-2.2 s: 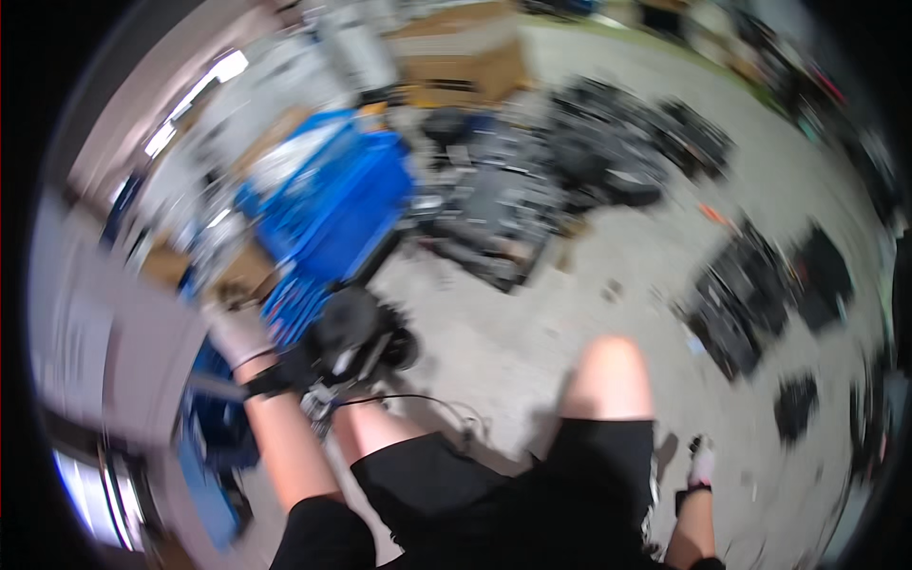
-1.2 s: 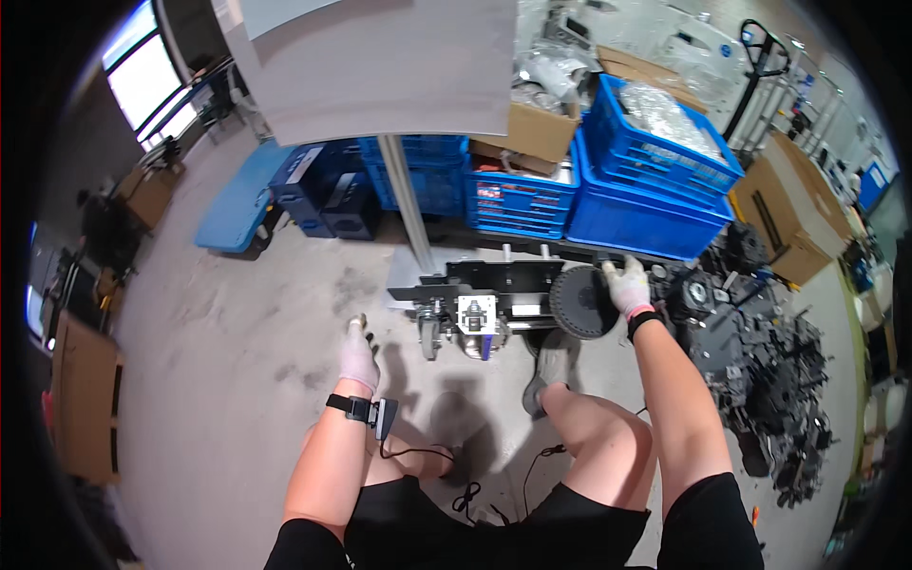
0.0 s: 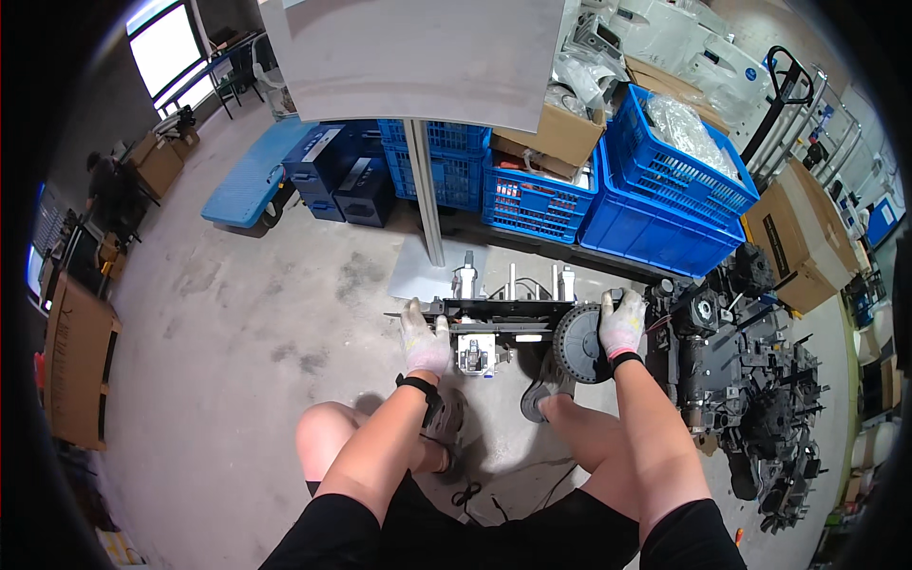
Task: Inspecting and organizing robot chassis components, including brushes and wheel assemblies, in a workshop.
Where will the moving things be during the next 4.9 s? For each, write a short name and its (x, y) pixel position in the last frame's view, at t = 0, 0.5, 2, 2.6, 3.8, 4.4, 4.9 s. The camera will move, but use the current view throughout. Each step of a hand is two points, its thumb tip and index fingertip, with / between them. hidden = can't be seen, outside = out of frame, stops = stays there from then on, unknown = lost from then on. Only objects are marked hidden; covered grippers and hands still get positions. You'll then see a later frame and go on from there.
flat dark gray robot chassis with wheels: (516, 321) (512, 324) (515, 353) (513, 363) (509, 356) (511, 358) (515, 352)
left hand: (440, 318)/(418, 301) (436, 324)/(416, 309) (412, 343)/(416, 340) (420, 381)/(414, 375) (418, 384)/(407, 374) (422, 383)/(410, 372) (432, 372)/(423, 368)
right hand: (609, 296)/(626, 291) (608, 300)/(625, 295) (625, 336)/(615, 338) (618, 347)/(610, 352) (742, 358)/(700, 312) (751, 356)/(722, 312) (879, 418)/(872, 398)

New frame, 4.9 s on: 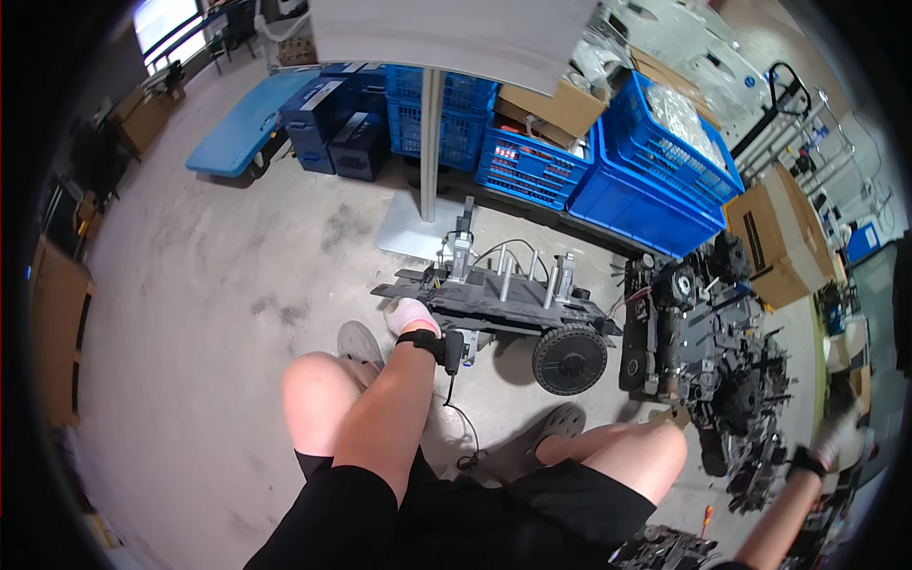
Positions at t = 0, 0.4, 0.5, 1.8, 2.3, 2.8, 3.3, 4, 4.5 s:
flat dark gray robot chassis with wheels: (503, 309) (509, 293) (506, 293) (496, 320) (502, 320) (506, 329) (518, 324) (506, 344) (497, 336)
left hand: (420, 324)/(410, 320) (417, 281)/(413, 277) (411, 279)/(408, 275) (383, 313)/(402, 309) (373, 321)/(389, 317) (384, 324)/(405, 322) (398, 316)/(418, 319) (389, 339)/(407, 336) (373, 334)/(386, 329)

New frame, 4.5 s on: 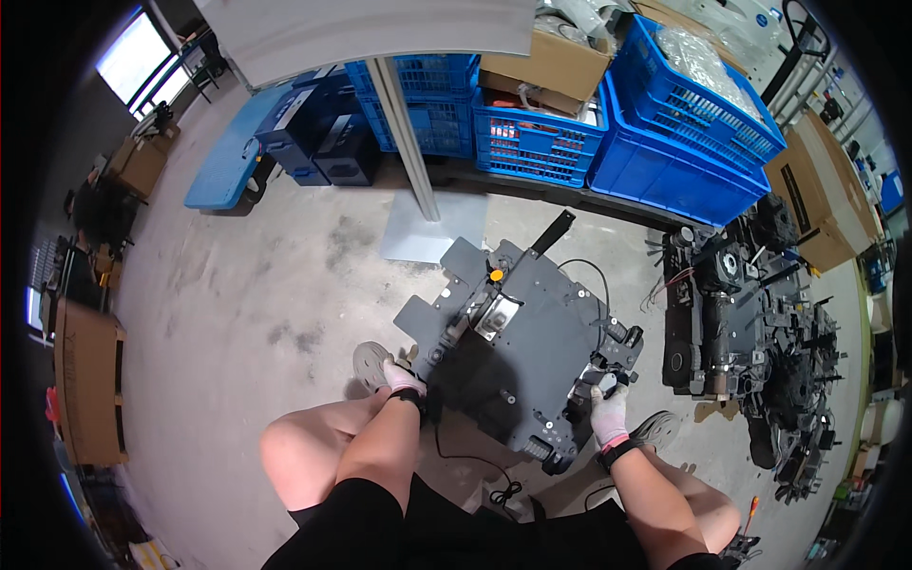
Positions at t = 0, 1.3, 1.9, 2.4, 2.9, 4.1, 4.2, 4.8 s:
flat dark gray robot chassis with wheels: (520, 346) (534, 352) (543, 356) (540, 365) (541, 358) (532, 302) (534, 300) (546, 323)
left hand: (389, 355)/(401, 347) (399, 361)/(411, 353) (433, 372)/(442, 376) (439, 358)/(438, 357) (468, 362)/(479, 356) (492, 382)/(472, 379) (502, 386)/(480, 383) (499, 409)/(480, 413)
right hand: (596, 388)/(615, 378) (630, 281)/(626, 289) (707, 254)/(693, 255) (530, 387)/(529, 374) (576, 427)/(586, 394) (560, 353)/(563, 338) (561, 353)/(563, 338) (567, 381)/(566, 362)

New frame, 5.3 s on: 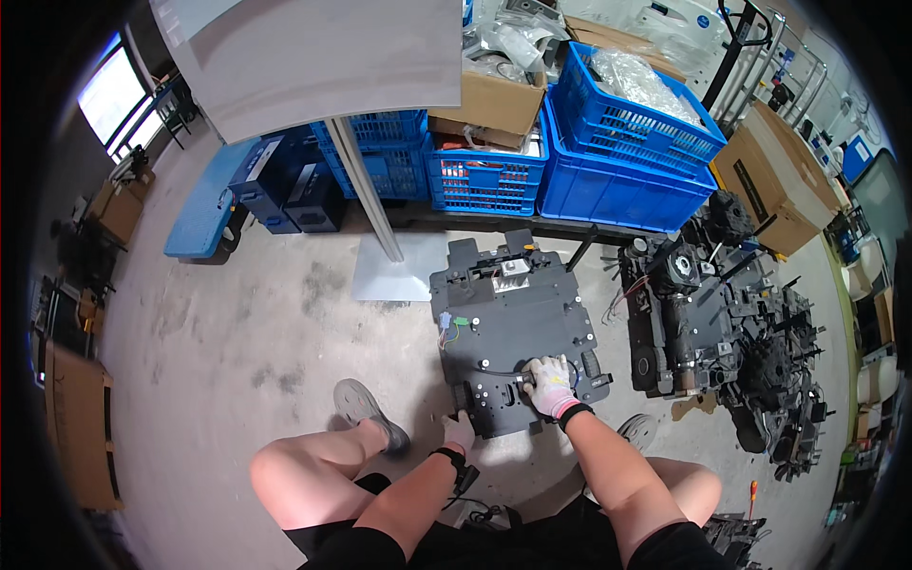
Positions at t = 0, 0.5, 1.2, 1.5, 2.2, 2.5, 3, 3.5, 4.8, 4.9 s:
flat dark gray robot chassis with wheels: (516, 338) (529, 337) (542, 385) (532, 392) (499, 373) (494, 351) (494, 317) (499, 310) stops
left hand: (462, 410)/(450, 415) (454, 393)/(454, 391) (444, 400)/(439, 397) (434, 419)/(428, 416) (451, 432)/(421, 430) (452, 416)/(419, 411) (447, 375)/(415, 368) (444, 361)/(413, 352) (435, 365)/(413, 343) (433, 366)/(409, 346)
right hand: (528, 386)/(527, 371) (528, 391)/(532, 374) (510, 442)/(520, 422) (501, 456)/(507, 438) (501, 434)/(501, 417) (498, 408)/(498, 390) (492, 369)/(499, 349) (492, 361)/(497, 342) (492, 348)/(498, 323) (495, 348)/(504, 323)

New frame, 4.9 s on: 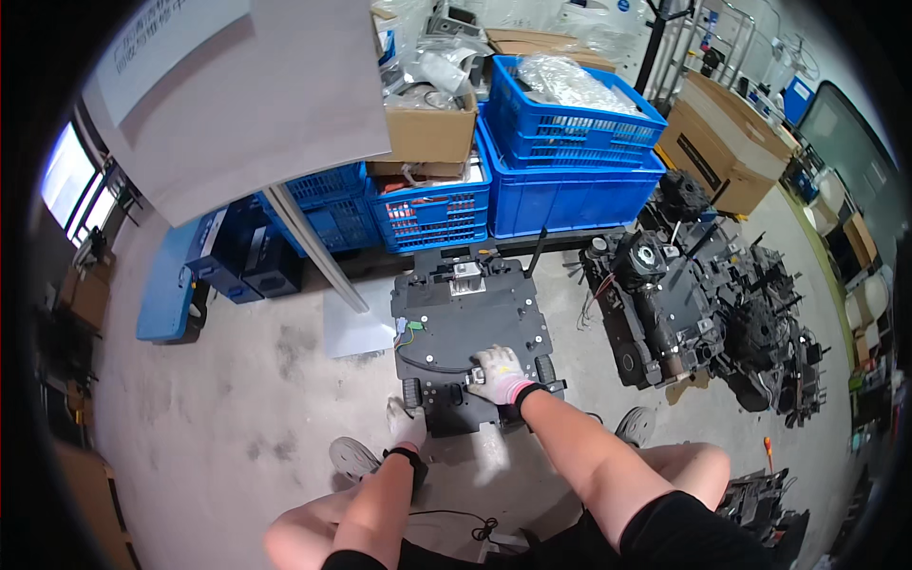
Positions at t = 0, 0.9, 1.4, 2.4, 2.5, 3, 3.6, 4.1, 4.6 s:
flat dark gray robot chassis with wheels: (472, 339) (516, 351) stops
robot chassis with side brushes, blower and hose: (660, 304) (668, 311) (668, 312) (658, 305) (657, 307) (659, 318) (652, 327) (652, 352) (649, 372)
left hand: (419, 410)/(391, 395) (341, 368)/(357, 356) (449, 312)/(470, 299) (590, 292)/(603, 262) (589, 294)/(605, 265) (555, 309)/(573, 281) (531, 308)/(555, 275) (566, 377)/(595, 327) (575, 360)/(608, 322)
right hand: (476, 382)/(480, 355) (694, 379)/(692, 379) (681, 397)/(681, 396) (662, 378)/(676, 372) (662, 383)/(677, 375) (660, 312)/(672, 301) (634, 305)/(635, 305) (635, 362)/(636, 365) (651, 410)/(652, 409)

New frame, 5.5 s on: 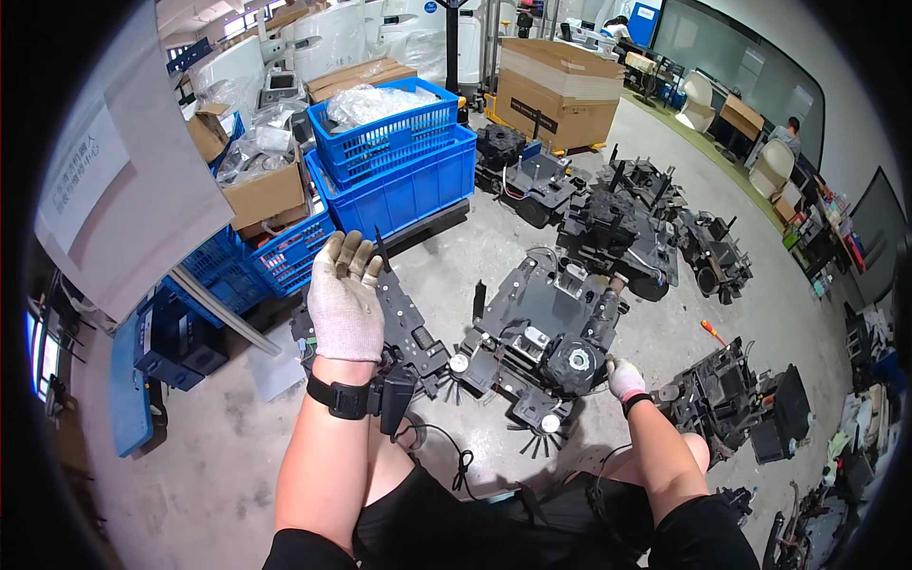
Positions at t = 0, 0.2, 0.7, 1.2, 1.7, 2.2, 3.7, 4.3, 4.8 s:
robot chassis with side brushes, blower and hose: (542, 335) (550, 337) (551, 346) (554, 344) (554, 350) (562, 348) (552, 354) (553, 357) (555, 377)
left hand: (327, 244)/(342, 235) (358, 247)/(369, 240) (397, 261)/(400, 251) (453, 269)/(455, 264) (427, 281)/(435, 277) (449, 340)/(456, 345) (481, 403)/(483, 414) (510, 431)/(511, 453) (482, 398)/(493, 415)
right hand: (609, 363)/(612, 364) (622, 360)/(623, 362) (628, 361)/(638, 367) (637, 359)/(638, 366) (635, 356)/(637, 362) (639, 357)/(644, 365) (613, 431)/(602, 440) (600, 440)/(600, 445) (608, 445)/(599, 453)

